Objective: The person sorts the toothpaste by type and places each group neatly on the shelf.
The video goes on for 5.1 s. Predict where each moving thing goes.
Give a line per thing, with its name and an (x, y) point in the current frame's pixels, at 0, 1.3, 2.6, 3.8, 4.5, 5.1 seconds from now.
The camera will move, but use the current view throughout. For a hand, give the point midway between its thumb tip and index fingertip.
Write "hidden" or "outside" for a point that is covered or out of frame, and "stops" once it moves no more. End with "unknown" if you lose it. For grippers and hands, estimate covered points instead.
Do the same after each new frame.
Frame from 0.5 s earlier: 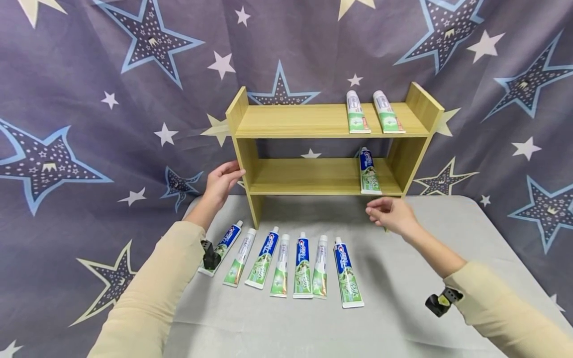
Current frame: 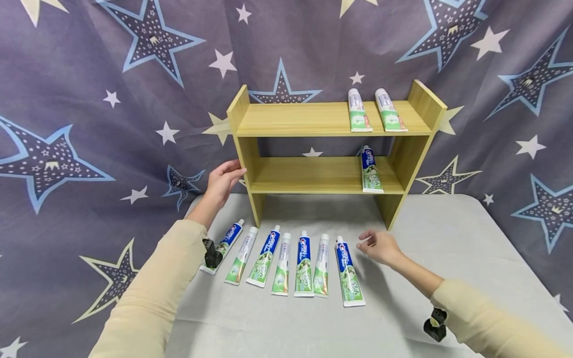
blue and green toothpaste tube: (347, 272) (345, 272) (343, 265) (345, 236) (345, 206) (348, 173)
right hand: (353, 243) (340, 267) (335, 259) (339, 228) (338, 200) (343, 169)

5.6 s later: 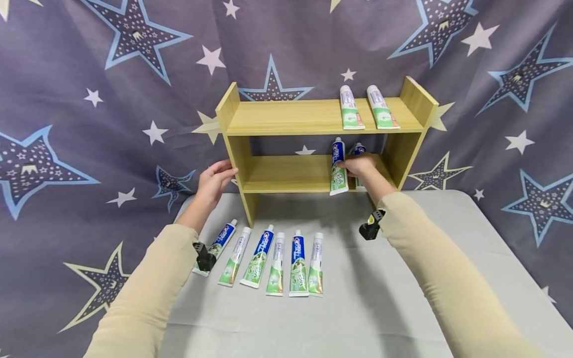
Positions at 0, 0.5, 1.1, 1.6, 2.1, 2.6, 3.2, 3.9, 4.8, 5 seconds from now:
right hand: (341, 162) (333, 165) (335, 164) (344, 169) (334, 202) (320, 240) (315, 264) (315, 264) (311, 253) (310, 250)

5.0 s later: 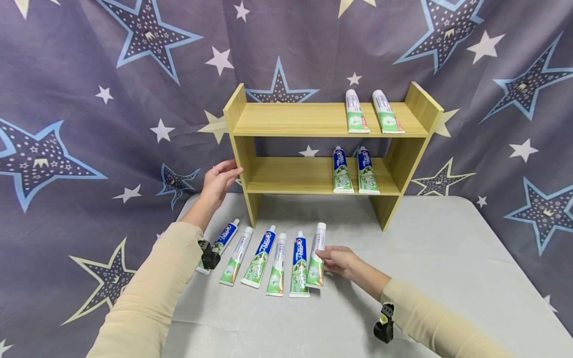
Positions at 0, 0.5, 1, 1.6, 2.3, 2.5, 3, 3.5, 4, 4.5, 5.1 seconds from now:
white and green toothpaste tube: (317, 257) (321, 252) (329, 246) (334, 238) (337, 221) (339, 210) (344, 177) (345, 136) (340, 105) (335, 108) (330, 112)
right hand: (312, 252) (315, 246) (322, 241) (327, 232) (331, 214) (334, 205) (338, 170) (338, 129) (335, 103) (330, 104) (325, 106)

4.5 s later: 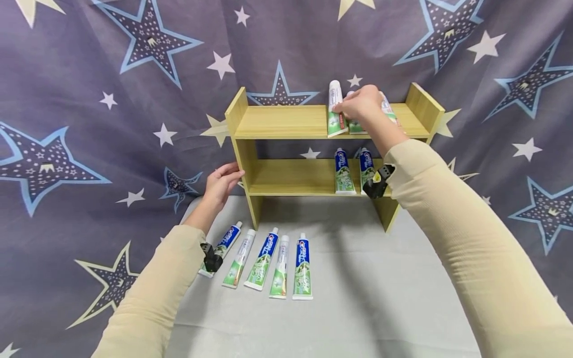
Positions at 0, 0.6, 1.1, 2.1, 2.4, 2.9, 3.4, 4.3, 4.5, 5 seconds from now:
left hand: (237, 168) (237, 168) (237, 168) (249, 209) (265, 222) (285, 241) (293, 250) (302, 255) (303, 256) (304, 248)
right hand: (331, 105) (326, 108) (332, 107) (396, 162) (405, 173) (406, 180) (406, 175) stops

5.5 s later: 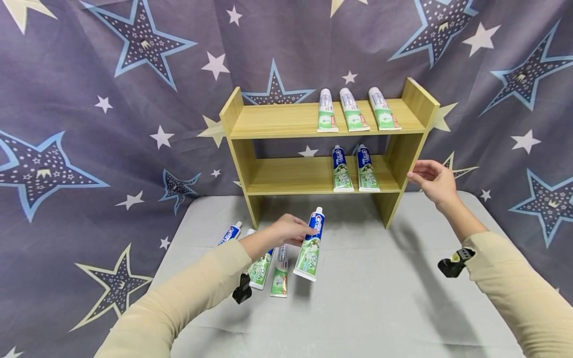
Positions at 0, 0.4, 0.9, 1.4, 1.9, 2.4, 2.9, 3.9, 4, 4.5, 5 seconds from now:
blue and green toothpaste tube: (311, 245) (312, 231) (317, 195) (322, 173) stops
left hand: (308, 231) (310, 217) (311, 186) (311, 163) (315, 165) (315, 165) (310, 168) (276, 232) (276, 239) (275, 257) (280, 258)

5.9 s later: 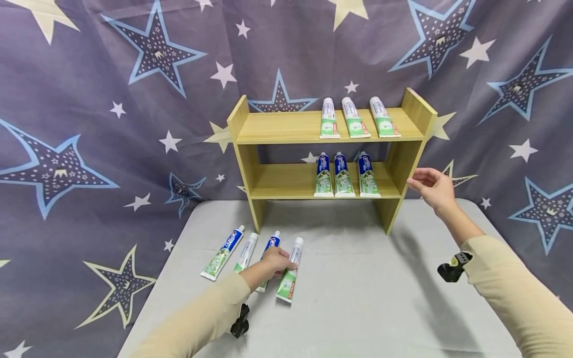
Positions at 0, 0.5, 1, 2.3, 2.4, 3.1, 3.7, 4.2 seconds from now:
white and green toothpaste tube: (291, 271) (294, 262) (291, 238) (294, 196) (296, 193) (310, 156) (308, 123) (309, 120)
left hand: (288, 263) (291, 254) (287, 230) (289, 188) (292, 184) (308, 149) (303, 117) (295, 111)

